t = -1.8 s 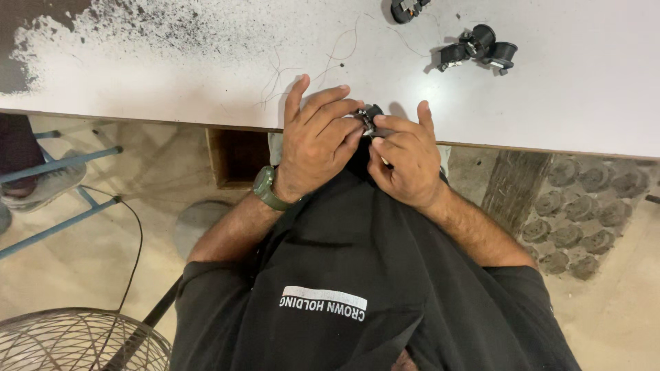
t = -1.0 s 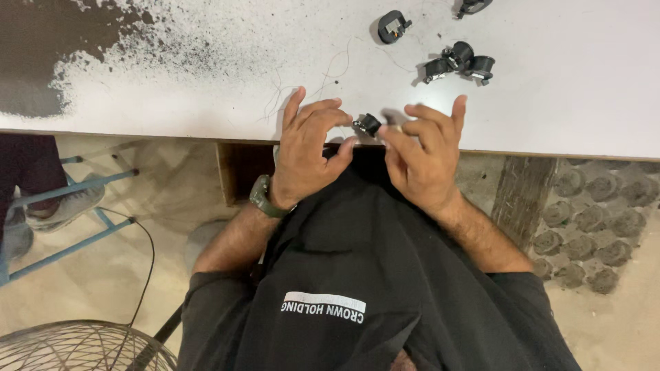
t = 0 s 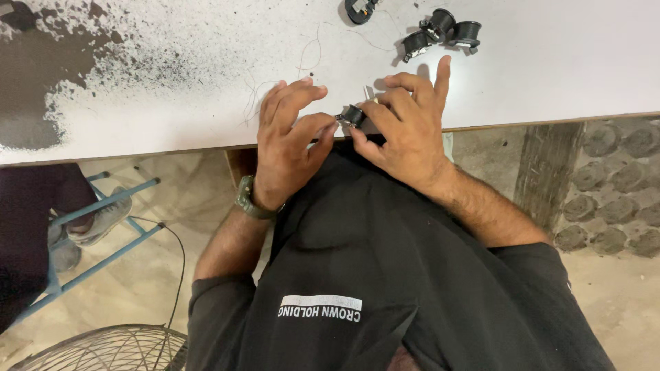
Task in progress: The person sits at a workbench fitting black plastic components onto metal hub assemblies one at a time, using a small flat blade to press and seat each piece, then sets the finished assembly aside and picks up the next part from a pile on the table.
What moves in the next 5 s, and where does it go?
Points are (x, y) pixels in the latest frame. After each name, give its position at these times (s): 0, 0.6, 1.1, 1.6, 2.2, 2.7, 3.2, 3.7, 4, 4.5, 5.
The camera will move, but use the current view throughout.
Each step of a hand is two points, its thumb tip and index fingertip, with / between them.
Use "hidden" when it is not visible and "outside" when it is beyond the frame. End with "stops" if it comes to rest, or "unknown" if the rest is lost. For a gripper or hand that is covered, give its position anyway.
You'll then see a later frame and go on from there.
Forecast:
small flat blade with taped handle: (371, 97) (370, 98) (379, 143) (406, 134) (391, 71) (374, 80) (391, 109) (377, 138) (377, 140) (369, 139) (371, 136)
black plastic coil bobbin: (353, 115) (352, 119) (363, 116) (383, 92) (489, 10) stops
black plastic coil bobbin: (360, 8) (360, 8) (360, 8) (360, 8) (348, 79) (362, 109) (355, 112) (357, 110) (358, 111) (353, 108) (353, 105)
left hand: (331, 126)/(329, 123) (334, 124)/(330, 121) (350, 130)/(342, 126) (351, 105)/(345, 85) (364, 92)/(343, 64) (345, 124)/(354, 101) (343, 126)/(341, 119) (346, 127)/(347, 123) (353, 126)/(352, 122) (346, 121)/(343, 118) (342, 119)/(341, 113)
right hand: (358, 133)/(364, 108) (356, 133)/(363, 109) (373, 139)/(375, 136) (394, 122)/(393, 116) (367, 118)/(377, 80) (363, 127)/(363, 93) (377, 131)/(375, 116) (372, 131)/(371, 128) (370, 133)/(370, 130) (370, 134)/(368, 137) (369, 125)/(360, 124)

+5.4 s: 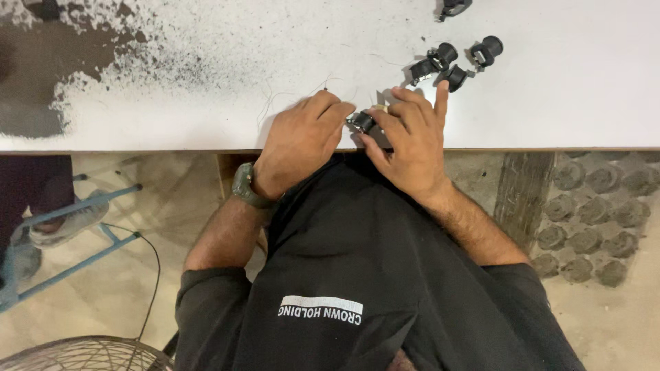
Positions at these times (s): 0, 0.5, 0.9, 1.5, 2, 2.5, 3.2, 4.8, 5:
small flat blade with taped handle: (382, 101) (370, 111) (377, 109) (374, 113) (381, 113) (381, 158) (505, 108) (252, 177) (348, 141)
black plastic coil bobbin: (362, 122) (356, 132) (360, 127) (359, 132) (363, 131) (369, 132) outside hidden hidden
black plastic coil bobbin: hidden hidden hidden hidden hidden hidden hidden outside (287, 24)
left hand: (340, 123)/(352, 106) (345, 124)/(346, 118) (339, 135)/(341, 131) (343, 132)/(343, 127) (344, 134)/(344, 129) (354, 140)/(349, 135) (436, 130)/(446, 54) (231, 21)/outside (319, 74)/(302, 10)
right hand: (366, 138)/(372, 113) (358, 146)/(364, 123) (360, 142)/(369, 120) (362, 147)/(369, 125) (367, 146)/(374, 124) (374, 154)/(378, 150) (495, 119)/(524, 107) (260, 169)/(257, 161) (350, 148)/(351, 144)

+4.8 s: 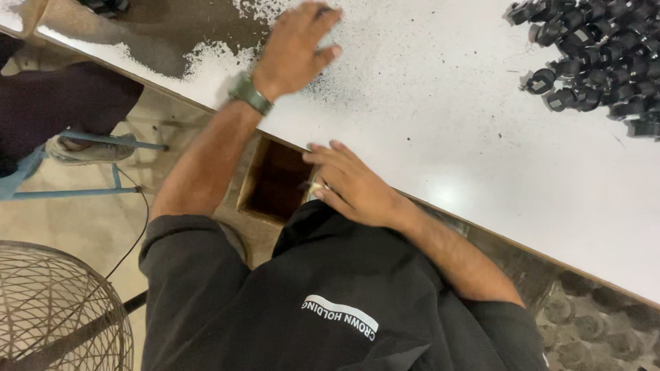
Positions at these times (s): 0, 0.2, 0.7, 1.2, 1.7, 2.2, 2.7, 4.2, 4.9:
small flat blade with taped handle: (315, 187) (410, 194) (470, 198) (444, 173) (452, 198) (428, 218) (426, 221) (443, 184) (438, 184)
black plastic coil bobbin: hidden hidden (404, 138) (439, 184) (442, 189) (441, 188) (440, 188) (447, 189) (446, 191)
black plastic coil bobbin: (324, 12) (400, 86) (450, 115) stops
left hand: (357, 65)/(360, 20) (403, 131)/(413, 81) (386, 151)/(385, 120) (415, 194)/(429, 166) (407, 196)/(411, 193) (409, 199)/(413, 197) (413, 194)/(413, 193) stops
right hand: (324, 184)/(325, 176) (409, 199)/(412, 197) (469, 206)/(484, 205) (412, 196)/(433, 178) (424, 211)/(437, 202) (423, 210)/(431, 208) (421, 210)/(428, 211) (417, 201)/(434, 191) (413, 205)/(430, 192)

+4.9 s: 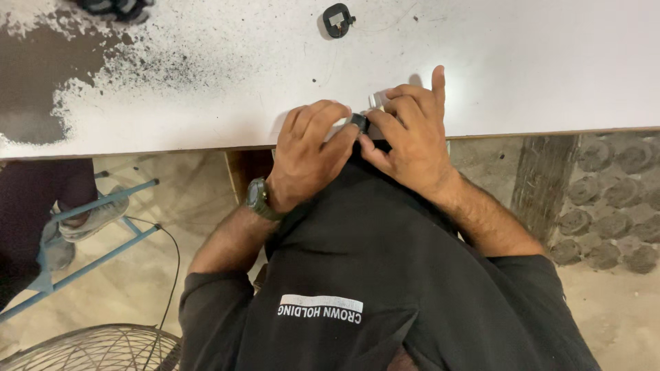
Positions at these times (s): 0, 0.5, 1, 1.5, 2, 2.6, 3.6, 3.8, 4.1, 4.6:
small flat blade with taped handle: (377, 103) (388, 125) (381, 148) (426, 92) (377, 83) (375, 138) (379, 135) (371, 133) (378, 137) (386, 81)
black plastic coil bobbin: (359, 122) (354, 121) (351, 122) (457, 22) stops
black plastic coil bobbin: (337, 21) (337, 21) (337, 21) (345, 10) (356, 107) (365, 108) (364, 105) stops
left hand: (347, 133)/(349, 126) (346, 130)/(338, 128) (352, 136)/(345, 132) (332, 24)/outside (366, 117)/(345, 89) (350, 124)/(345, 117) (350, 118)/(348, 115) (351, 116)/(351, 114) (352, 116)/(353, 110) (352, 105)/(352, 99)
right hand: (363, 138)/(371, 117) (376, 140)/(377, 130) (373, 138)/(372, 136) (428, 110)/(416, 100) (364, 122)/(367, 92) (374, 137)/(378, 129) (375, 129)/(375, 127) (374, 131)/(371, 133) (377, 122)/(369, 123) (368, 116)/(373, 92)

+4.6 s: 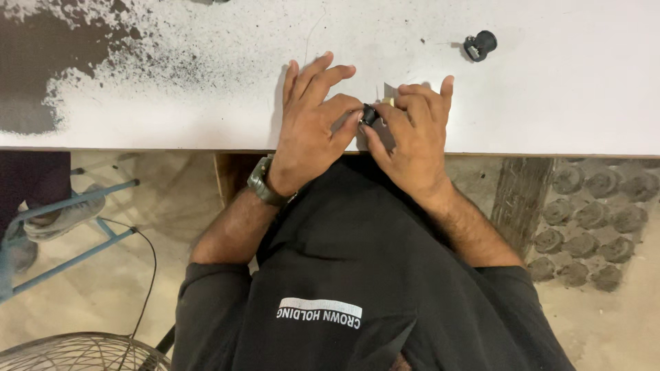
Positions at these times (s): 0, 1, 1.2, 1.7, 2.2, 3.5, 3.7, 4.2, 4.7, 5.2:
small flat blade with taped handle: (389, 97) (385, 129) (378, 153) (381, 155) (429, 91) (409, 126) (388, 136) (388, 136) (392, 138) (399, 141)
left hand: (356, 118)/(356, 111) (350, 130)/(343, 127) (350, 134)/(345, 132) (352, 138)/(344, 135) outside (369, 141)/(373, 124) (362, 130)/(357, 117) (364, 135)/(363, 124) (363, 125)/(358, 119) (360, 125)/(350, 112)
right hand: (369, 129)/(376, 106) (374, 142)/(376, 135) (373, 148)/(373, 144) (375, 146)/(375, 146) (431, 97)/(440, 85) (408, 135)/(421, 125) (386, 138)/(394, 129) (382, 132)/(385, 124) (384, 134)/(390, 127) (390, 132)/(395, 126)

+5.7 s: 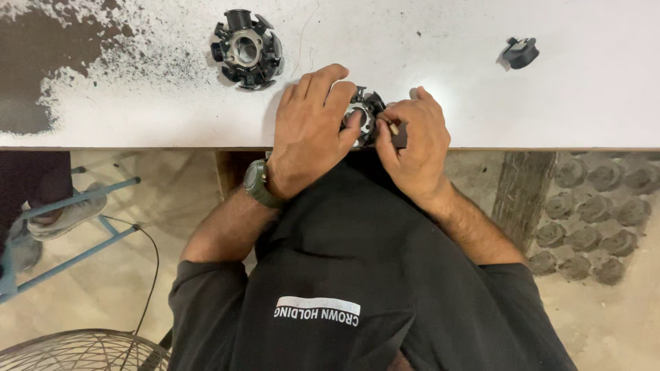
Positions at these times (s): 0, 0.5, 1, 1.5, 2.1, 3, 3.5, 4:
small flat blade with taped handle: (392, 126) (392, 122) (380, 132) (382, 133) (381, 135) (376, 138) (377, 137) (370, 130)
left hand: (354, 115)/(352, 93) (350, 118)/(353, 107) (351, 115)/(352, 101) (352, 116)/(352, 105) (355, 116)/(352, 107) (350, 115)/(352, 103) (343, 126)/(345, 116) (336, 114)/(336, 98)
right hand: (382, 121)/(389, 113) (381, 120)/(385, 111) (374, 129)/(378, 121) (375, 129)/(378, 123) (377, 131)/(382, 128) (369, 134)/(377, 130) stops

